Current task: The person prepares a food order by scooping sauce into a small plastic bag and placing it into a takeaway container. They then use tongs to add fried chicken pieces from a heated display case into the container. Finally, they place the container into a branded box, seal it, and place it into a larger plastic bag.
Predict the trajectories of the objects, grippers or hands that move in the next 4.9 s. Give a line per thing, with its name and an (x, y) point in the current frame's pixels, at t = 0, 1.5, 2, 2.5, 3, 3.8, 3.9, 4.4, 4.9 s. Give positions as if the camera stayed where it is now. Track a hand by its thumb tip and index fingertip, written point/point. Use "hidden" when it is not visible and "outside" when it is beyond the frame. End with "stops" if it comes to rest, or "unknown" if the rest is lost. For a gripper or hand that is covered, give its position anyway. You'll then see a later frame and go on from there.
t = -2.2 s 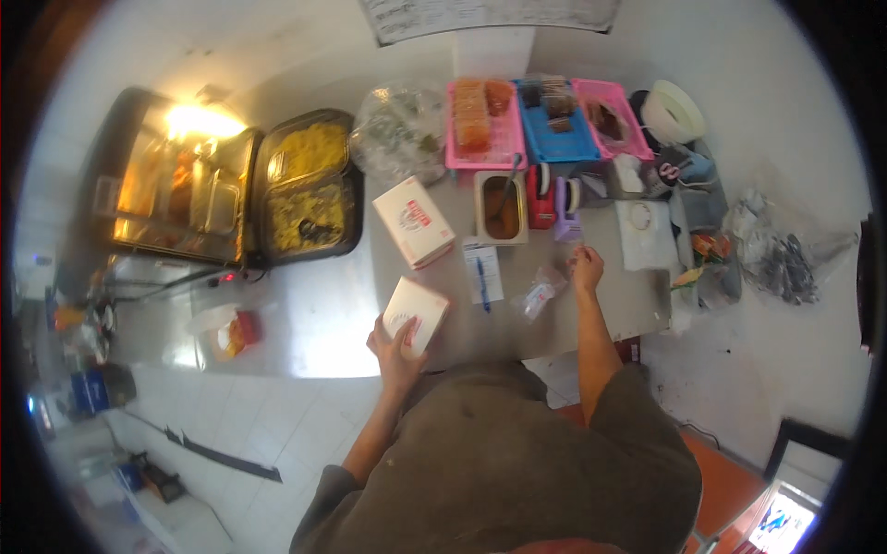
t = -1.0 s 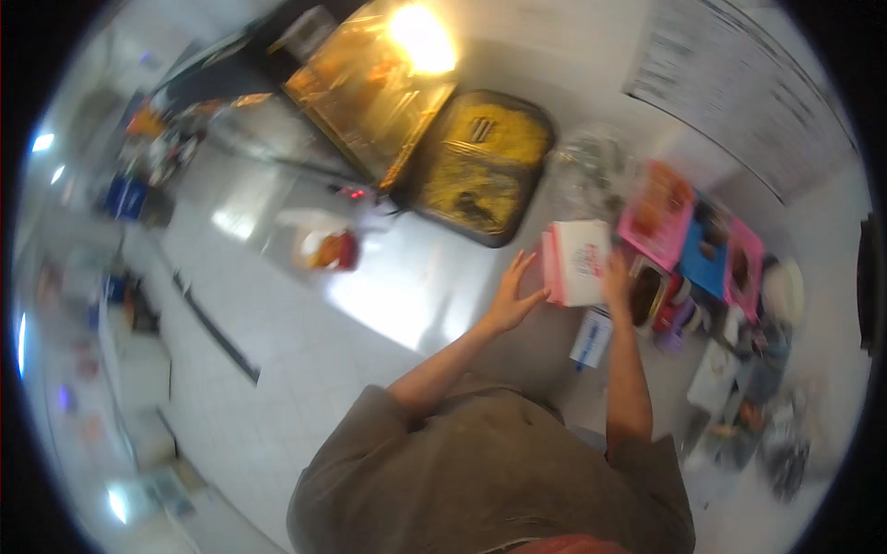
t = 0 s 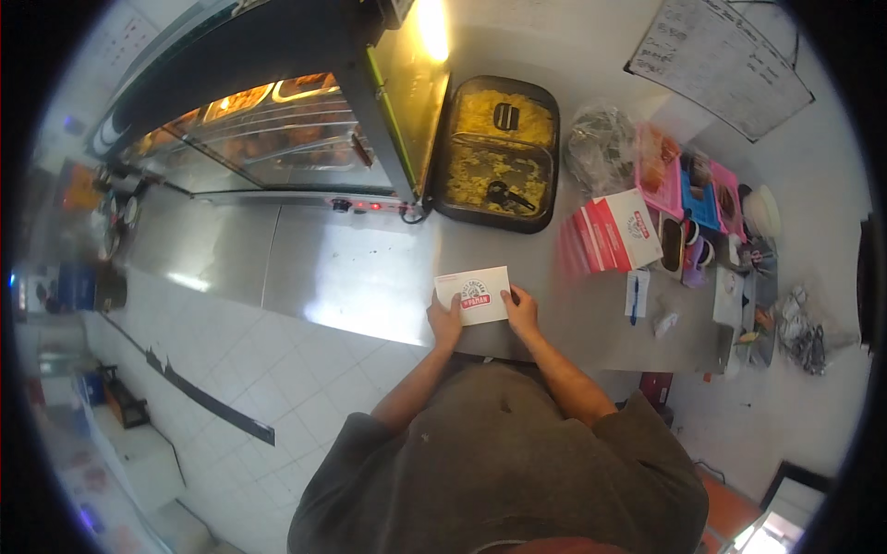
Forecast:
white and red branded takeaway box: (473, 295) (491, 298) (559, 309) (594, 322) (640, 291) (633, 229) (625, 231) (559, 265) (554, 287)
white and red branded takeaway box: (592, 240) (592, 240) (592, 240) (592, 240) (592, 240) (604, 232) (606, 231) (613, 226) (582, 300)
left hand: (457, 297)/(439, 292) (477, 334)/(492, 305) (543, 343)/(550, 318) (581, 357)/(592, 328) (624, 333)/(633, 299) (602, 223)/(592, 217) (603, 220)/(595, 213) (546, 256)/(532, 249) (552, 283)/(541, 264)
right hand: (499, 292)/(504, 286) (522, 322)/(517, 308) (696, 277)/(694, 277) (685, 295)/(683, 298) (631, 323)/(632, 322) (642, 210)/(620, 215) (633, 210)/(609, 215) (593, 225)/(594, 215) (588, 291)/(580, 291)

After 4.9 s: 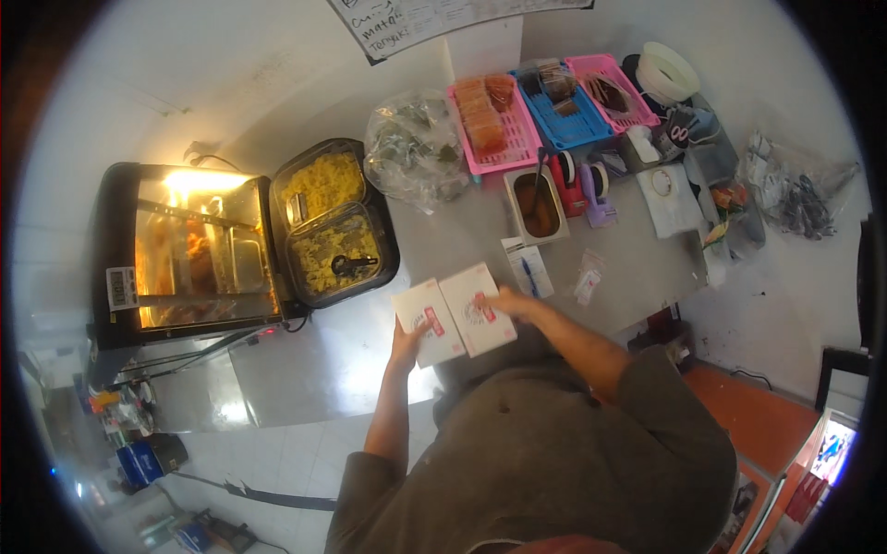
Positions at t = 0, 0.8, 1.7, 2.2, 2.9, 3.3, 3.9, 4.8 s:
white and red branded takeaway box: (427, 323) (432, 342) stops
white and red branded takeaway box: (478, 309) (487, 330) stops
printed paper receipt: (529, 269) (488, 313) (481, 325) (489, 319) (482, 329) (484, 326) (490, 325) (477, 336)
left hand: (427, 318)/(417, 300) (490, 340)/(484, 315) (498, 349)/(472, 312) (507, 346)/(479, 309) (488, 370)/(480, 338) (491, 369)/(475, 331) (491, 367)/(478, 334) (591, 297)/(581, 269)
right hand: (473, 302)/(474, 300) (502, 351)/(502, 344) (598, 234)/(596, 234) (477, 281)/(482, 265) (611, 207)/(608, 203) (609, 237)/(609, 237) (515, 357)/(526, 355) (655, 146)/(657, 145)

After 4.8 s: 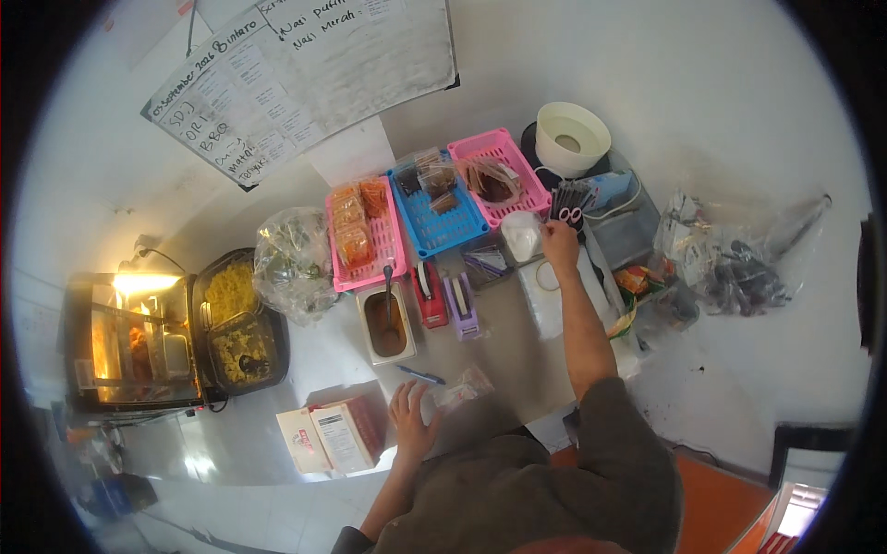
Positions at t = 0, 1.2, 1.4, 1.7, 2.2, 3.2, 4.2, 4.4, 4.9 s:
small clear plastic bag: (443, 399) (507, 327) (520, 301) (501, 312) (510, 306) (455, 355) (305, 382) (302, 421) hidden
left hand: (441, 410)/(425, 385) (483, 309)/(491, 307) (494, 288)/(506, 286) (486, 291)/(493, 288) (491, 296)/(498, 292) (454, 354)/(453, 339) (355, 432)/(334, 433) (351, 432)/(339, 433) (352, 436)/(350, 432)
right hand: (543, 229)/(548, 226) (546, 239)/(550, 243) (521, 279)/(524, 274) (545, 242)/(545, 237) (522, 276)/(524, 270) (486, 360)/(479, 350) (312, 378)/(310, 373) (307, 412)/(303, 411) (330, 418)/(324, 411)

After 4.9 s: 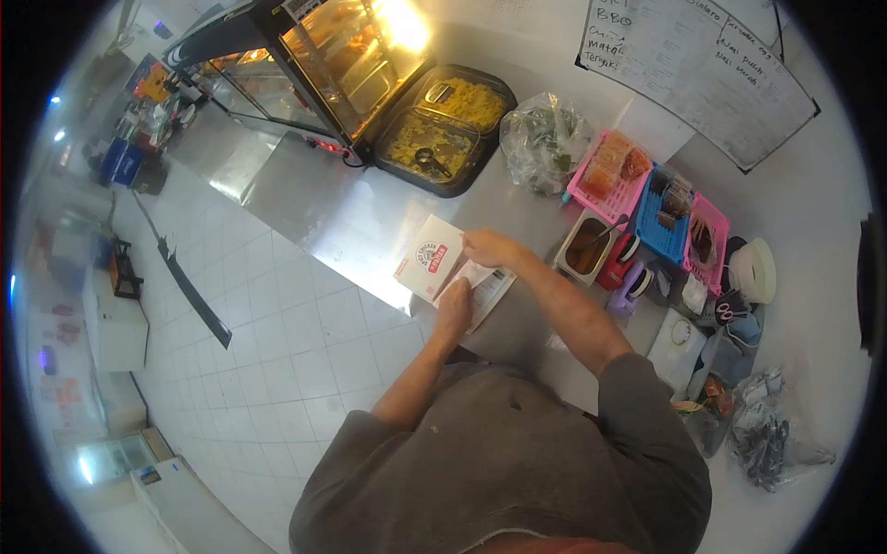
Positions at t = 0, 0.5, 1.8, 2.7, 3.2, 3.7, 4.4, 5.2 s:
large clear plastic bag: hidden hidden (655, 438) outside outside outside (375, 524) (240, 247)
left hand: (466, 293)/(468, 288) (470, 263)/(457, 251) (641, 351)/(648, 343) (650, 445)/(666, 437) (624, 465)/(616, 470) (525, 474)/(528, 474) (364, 411)/(358, 403) (244, 261)/(253, 267)
right hand: (463, 262)/(457, 253) (487, 300)/(518, 290) (634, 430)/(635, 427) (670, 532)/(666, 529) outside outside (374, 451)/(406, 470) (322, 308)/(324, 309)

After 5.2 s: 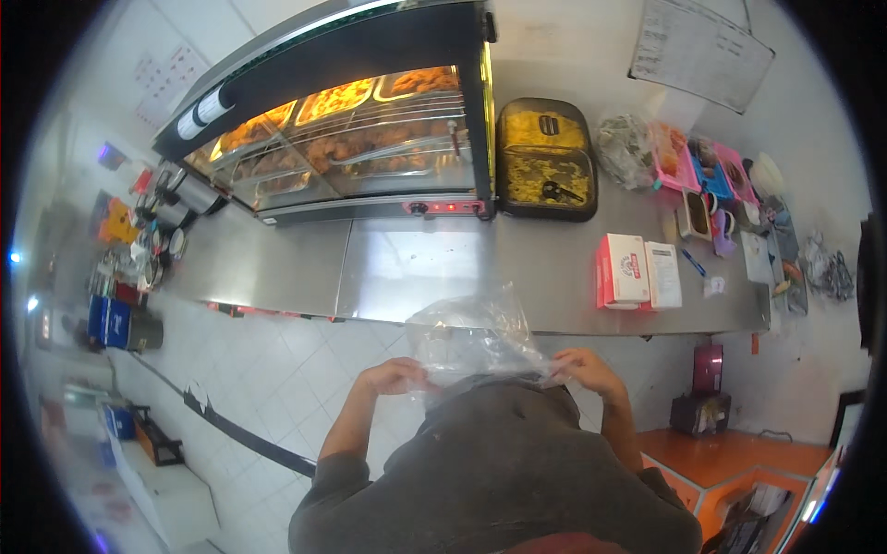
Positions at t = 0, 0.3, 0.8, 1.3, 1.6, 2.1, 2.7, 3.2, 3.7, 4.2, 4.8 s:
white and red branded takeaway box: (624, 270) (624, 270) (624, 270) (624, 270) (624, 270) (624, 270) (609, 274) (463, 278) (475, 279) (470, 281) (475, 272)
white and red branded takeaway box: (663, 274) (663, 274) (663, 274) (663, 274) (663, 274) (663, 274) (651, 290) (514, 277) (525, 283) (519, 280) (526, 258)
printed paper receipt: (664, 274) (664, 274) (664, 274) (664, 274) (664, 274) (664, 274) (651, 291) (513, 275) (523, 283) (519, 283) (525, 248)
large clear plastic bag: (474, 341) (475, 320) (509, 288) (502, 262) (490, 252) (506, 235) (506, 235) (506, 235) (492, 256) (492, 258) (479, 227)
left hand: (419, 369)/(430, 371) (397, 315)/(398, 303) (406, 303)/(421, 301) (445, 274)/(447, 279) (488, 280)/(487, 268) (563, 291)/(561, 283) (606, 267)/(596, 249) (462, 264)/(457, 265) (442, 251)/(442, 253) (464, 311)/(445, 288) (410, 254)/(408, 264)
right hand: (563, 363)/(558, 365) (567, 330)/(560, 335) (597, 266)/(582, 262) (520, 286)/(514, 269) (515, 300)/(500, 258) (681, 260)/(690, 259) (657, 288)/(650, 286) (520, 260)/(518, 262) (547, 252)/(552, 253) (539, 308)/(542, 281) (548, 271)/(554, 273)

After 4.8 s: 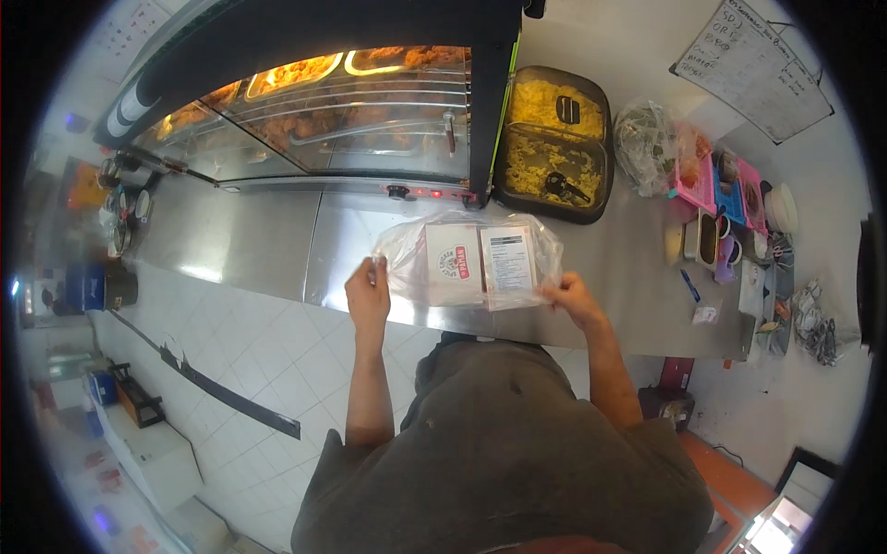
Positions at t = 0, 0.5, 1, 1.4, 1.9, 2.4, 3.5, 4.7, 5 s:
white and red branded takeaway box: (453, 263) (453, 263) (453, 263) (453, 263) (453, 263) (548, 264) (663, 289) (625, 290) (625, 290)
white and red branded takeaway box: (510, 266) (510, 266) (510, 266) (510, 266) (510, 266) (608, 287) (747, 269) (660, 294) (660, 294)
printed paper receipt: (510, 263) (510, 263) (510, 263) (510, 263) (510, 263) (628, 282) (771, 250) hidden hidden
large clear plastic bag: (471, 262) (465, 260) (587, 267) (703, 270) (644, 266) (649, 277) (815, 323) (691, 289) (673, 295)
left hand: (386, 261)/(383, 269) (379, 246)/(397, 236) (477, 214)/(497, 201) (572, 241)/(556, 226) (589, 298)/(599, 266) (598, 294)/(602, 279) (790, 216)/(775, 225) (630, 309)/(635, 288) (619, 311)/(613, 302)
right hand: (540, 289)/(547, 291) (566, 227)/(572, 218) (664, 273)/(671, 271) (719, 294)/(732, 272) (596, 289)/(602, 258) (626, 293)/(655, 270) (741, 320)/(765, 321) (721, 235)/(719, 235) (740, 235)/(739, 234)

